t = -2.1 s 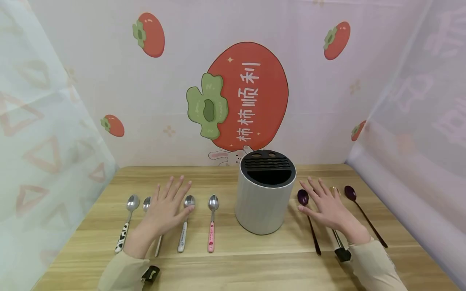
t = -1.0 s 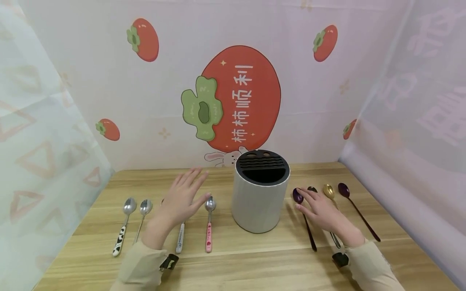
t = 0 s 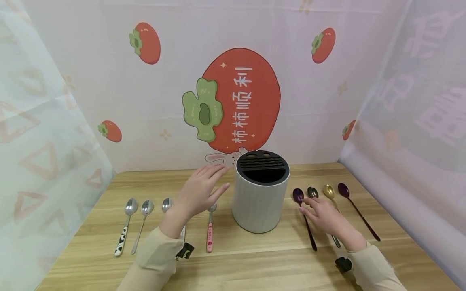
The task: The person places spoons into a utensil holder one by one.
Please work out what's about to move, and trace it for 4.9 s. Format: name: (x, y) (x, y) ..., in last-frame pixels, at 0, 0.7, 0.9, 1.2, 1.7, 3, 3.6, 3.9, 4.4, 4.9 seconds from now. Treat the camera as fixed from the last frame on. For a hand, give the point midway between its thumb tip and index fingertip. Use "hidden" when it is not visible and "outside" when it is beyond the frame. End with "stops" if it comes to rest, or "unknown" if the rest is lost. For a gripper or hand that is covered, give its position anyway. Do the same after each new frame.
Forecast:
left hand: (228, 178) (237, 170) (240, 170) (243, 171) (247, 175) stops

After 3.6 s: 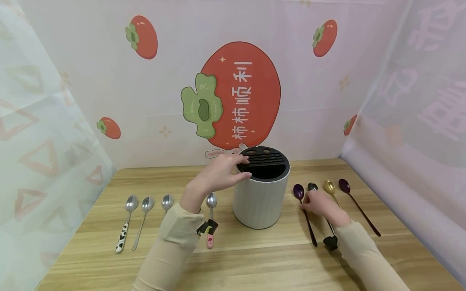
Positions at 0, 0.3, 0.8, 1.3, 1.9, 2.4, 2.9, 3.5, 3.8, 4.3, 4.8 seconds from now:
purple long-handled spoon: (306, 214) (306, 214) (306, 214) (306, 214) (305, 214) (303, 214) (304, 213) (305, 210) (306, 207) (307, 200) (306, 191)
right hand: (304, 208) (304, 209) (305, 209) (305, 210) (304, 211) (303, 211) (303, 210) (304, 205) (305, 201) (307, 193) (308, 183)

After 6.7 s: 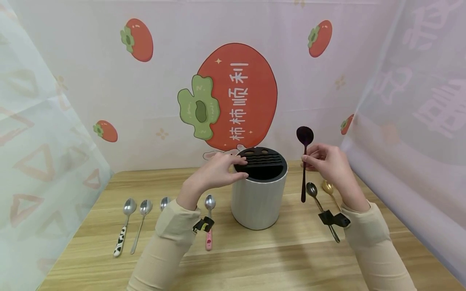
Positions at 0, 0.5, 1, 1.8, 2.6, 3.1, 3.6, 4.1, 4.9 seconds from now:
purple long-handled spoon: (304, 165) (303, 156) (302, 146) (299, 134) (291, 128) (286, 134) (285, 141) (284, 147) (287, 152)
right hand: (305, 158) (303, 150) (303, 140) (301, 129) (295, 124) (291, 127) (290, 133) (290, 139) (288, 145)

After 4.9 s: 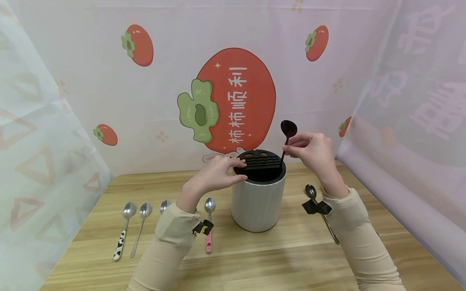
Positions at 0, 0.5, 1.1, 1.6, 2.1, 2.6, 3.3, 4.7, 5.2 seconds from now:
purple long-handled spoon: (283, 154) (283, 158) (281, 161) (281, 165) (276, 172) (251, 180) stops
right hand: (286, 147) (286, 151) (284, 154) (283, 157) (286, 163) (298, 160) (306, 173) (321, 198) (323, 203)

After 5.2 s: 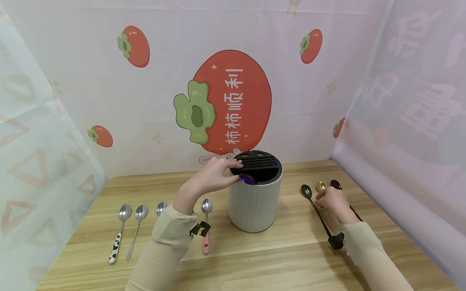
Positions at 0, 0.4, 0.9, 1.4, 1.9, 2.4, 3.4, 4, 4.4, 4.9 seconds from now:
black long-handled spoon: (318, 213) (318, 213) (319, 212) (319, 213) (318, 214) (318, 213) (317, 206) (317, 200) (315, 195) (313, 191)
right hand: (319, 202) (318, 205) (316, 207) (316, 208) (316, 209) (316, 209) (317, 203) (315, 195) (313, 190) (311, 186)

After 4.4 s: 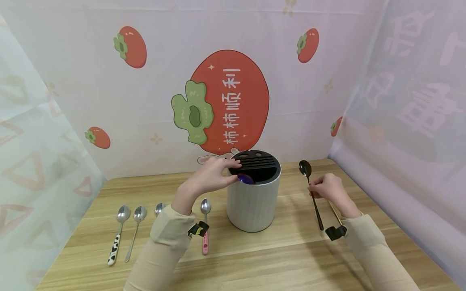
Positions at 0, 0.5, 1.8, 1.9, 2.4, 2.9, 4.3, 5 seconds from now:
black long-handled spoon: (313, 195) (311, 191) (302, 177) (301, 176) (297, 171) (296, 164) (288, 145) (282, 137)
right hand: (311, 189) (309, 185) (302, 172) (302, 171) (298, 166) (295, 159) (288, 140) (282, 133)

